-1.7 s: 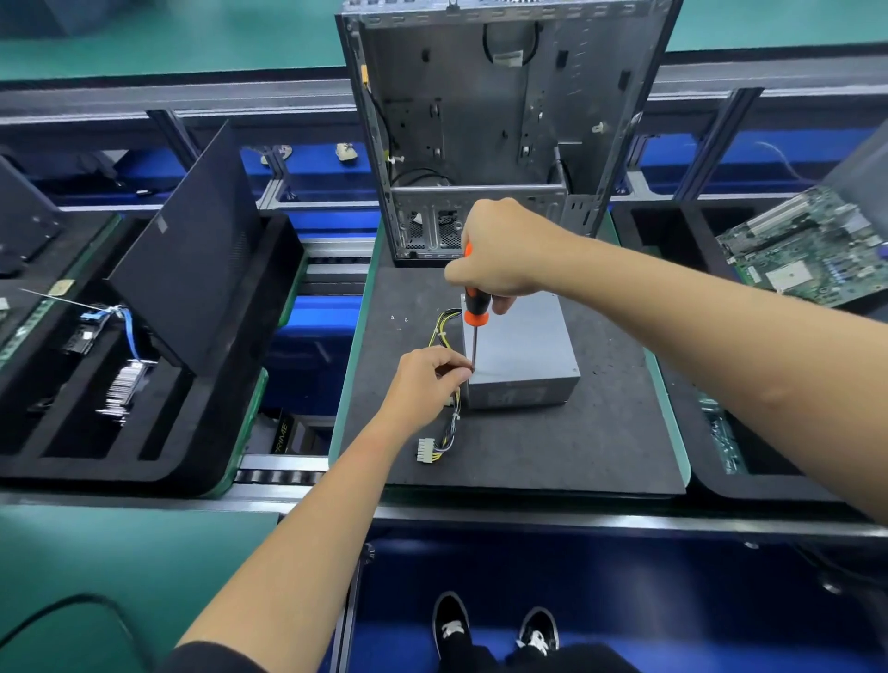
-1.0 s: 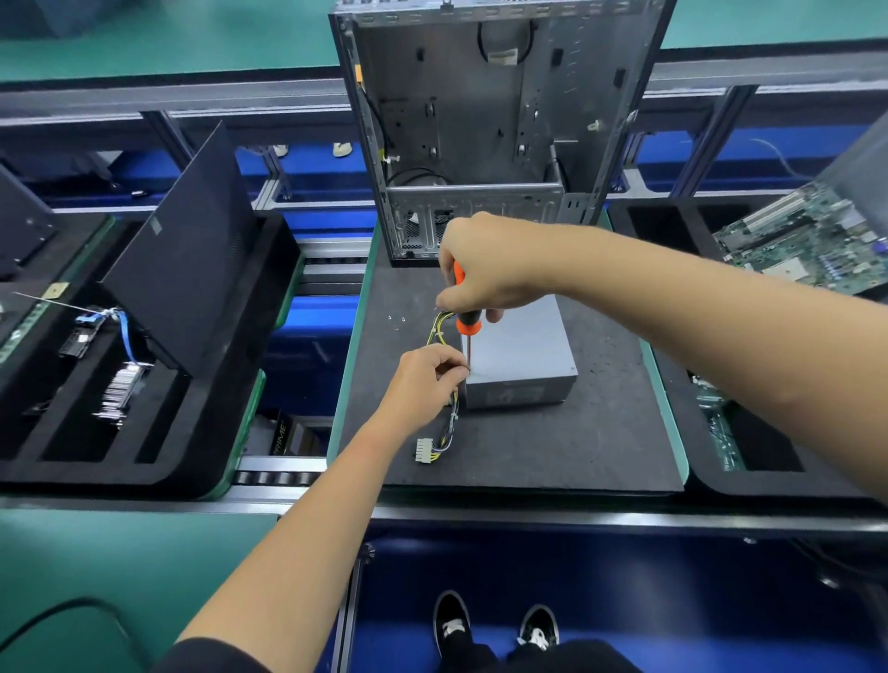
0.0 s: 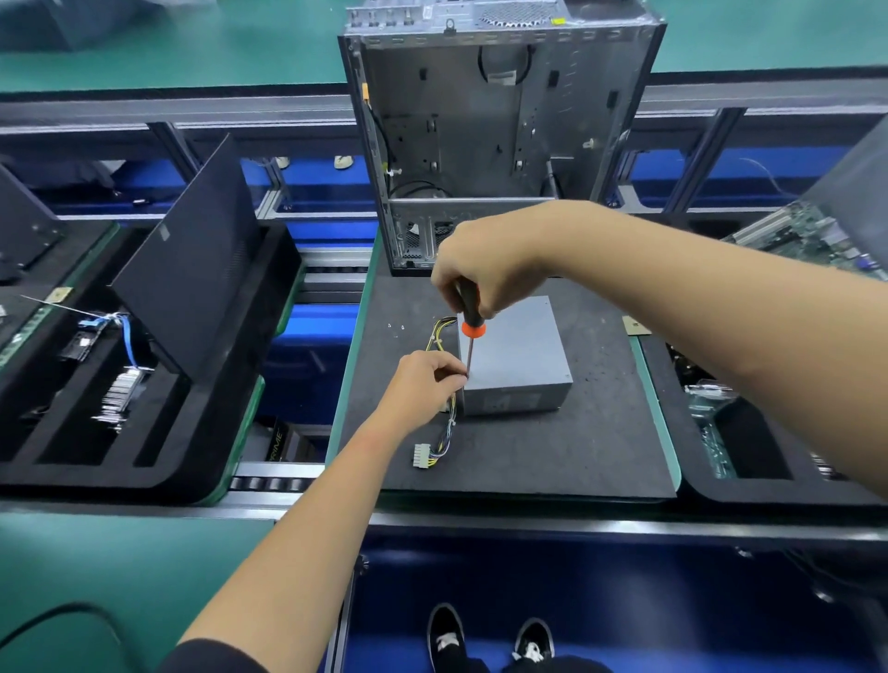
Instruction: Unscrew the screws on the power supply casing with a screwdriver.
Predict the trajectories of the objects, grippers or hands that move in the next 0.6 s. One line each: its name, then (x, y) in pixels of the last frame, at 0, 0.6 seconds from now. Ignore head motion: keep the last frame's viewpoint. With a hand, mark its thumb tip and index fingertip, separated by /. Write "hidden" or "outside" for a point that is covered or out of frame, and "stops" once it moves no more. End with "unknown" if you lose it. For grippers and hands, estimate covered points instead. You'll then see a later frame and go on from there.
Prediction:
right hand: (478, 311)/(463, 308) (456, 297)/(483, 303)

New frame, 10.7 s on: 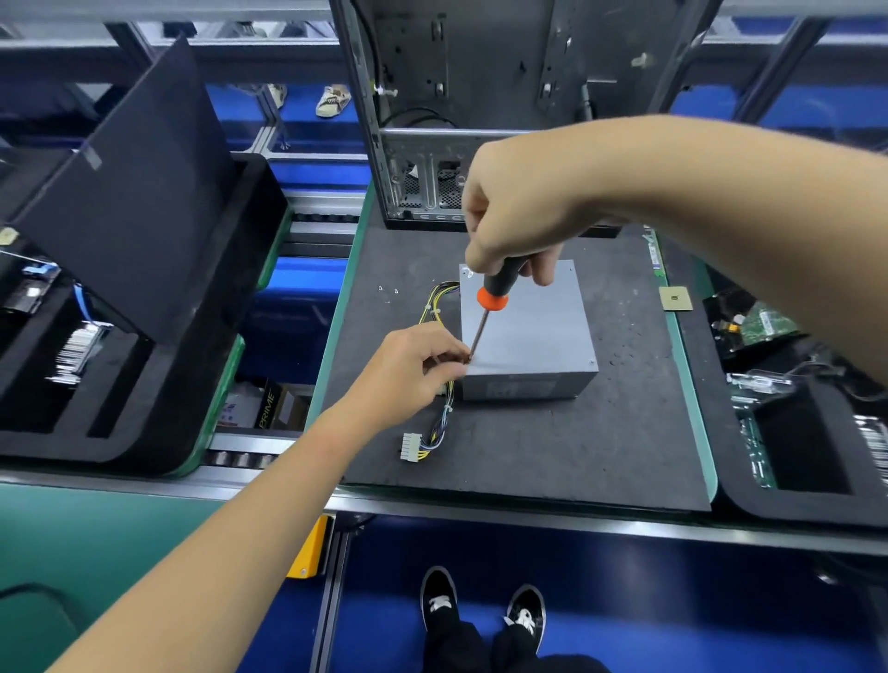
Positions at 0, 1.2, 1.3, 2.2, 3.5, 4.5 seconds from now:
orange and black screwdriver: (494, 294) (495, 298) (495, 299) (473, 308) stops
left hand: (459, 365)/(467, 356) (459, 360)/(469, 358) (459, 359)/(469, 357) (466, 359)/(469, 363) (478, 368)/(465, 372) (464, 369)/(471, 365)
right hand: (482, 256)/(491, 257) (480, 257)/(496, 255) (477, 257)/(495, 257) (467, 282)/(465, 281) (442, 257)/(457, 244) (436, 247)/(464, 245)

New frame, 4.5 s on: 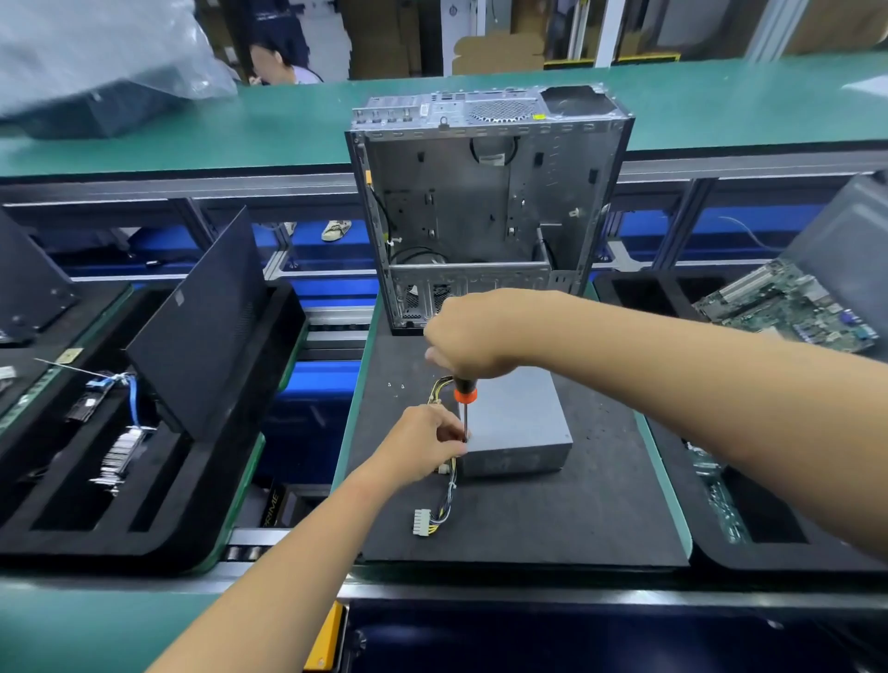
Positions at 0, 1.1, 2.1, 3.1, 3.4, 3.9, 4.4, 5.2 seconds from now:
right hand: (438, 352)/(457, 350) (456, 361)/(454, 353) (450, 362)/(453, 363) (461, 371)/(442, 360) (458, 347)/(467, 345) (445, 353)/(457, 350) (443, 358)/(460, 347) (422, 353)/(470, 353)

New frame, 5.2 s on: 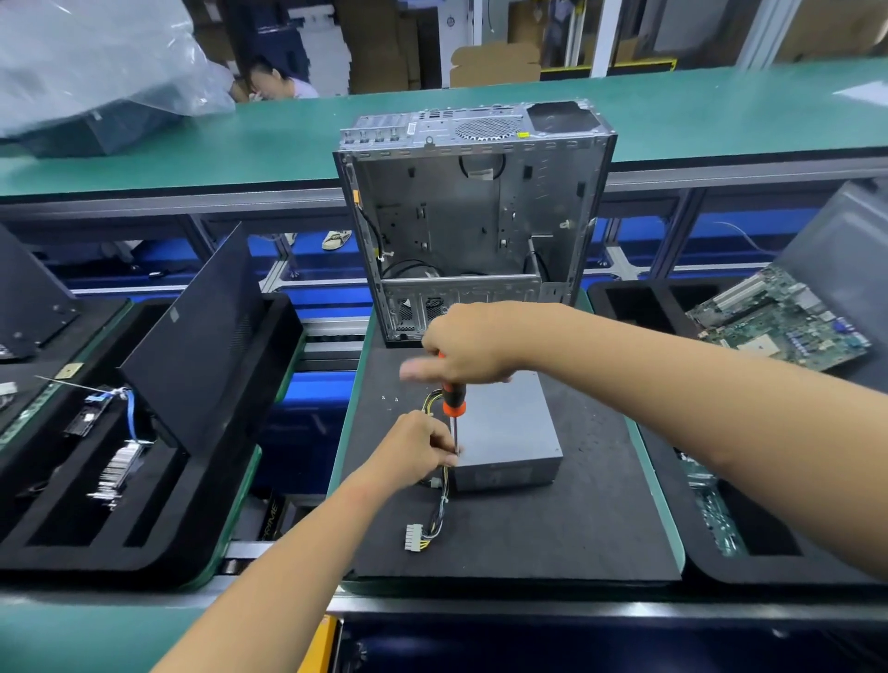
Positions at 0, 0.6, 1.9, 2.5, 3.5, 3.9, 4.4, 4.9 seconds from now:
orange and black screwdriver: (454, 405) (461, 409) (459, 407) (457, 408) (455, 408) (463, 406) (476, 390) (491, 377)
left hand: (447, 461)/(445, 463) (440, 457)/(457, 458) (454, 458)/(454, 457) (449, 453)/(456, 457) (448, 452)/(452, 462) (450, 447)/(441, 457) (456, 444)/(446, 452) (440, 449)/(447, 445)
right hand: (407, 371)/(455, 369) (435, 368)/(453, 366) (452, 397)/(444, 378) (420, 390)/(454, 374) (423, 366)/(450, 363) (441, 382)/(465, 365) (473, 373)/(471, 360) (486, 365)/(490, 346)

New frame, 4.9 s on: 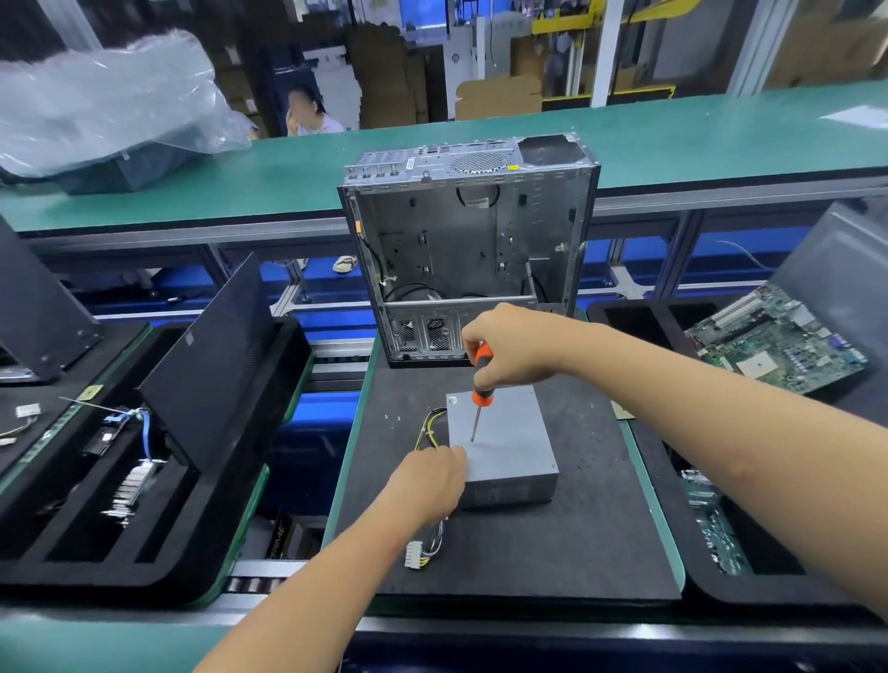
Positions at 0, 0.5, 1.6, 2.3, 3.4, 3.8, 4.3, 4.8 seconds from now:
orange and black screwdriver: (483, 394) (491, 398) (479, 397) (461, 389) (458, 389) (498, 392) (572, 402) (570, 403)
left hand: (439, 465)/(446, 462) (430, 468)/(439, 469) (432, 465)/(442, 466) (362, 436)/(371, 431) (388, 398)/(400, 391) (502, 447)/(502, 442) (540, 448)/(552, 453) (549, 458)/(554, 456)
right hand: (478, 382)/(481, 365) (486, 389)/(490, 368) (471, 382)/(478, 367) (447, 374)/(455, 358) (436, 369)/(447, 351) (482, 363)/(503, 355) (560, 371)/(573, 374) (557, 373)/(570, 378)

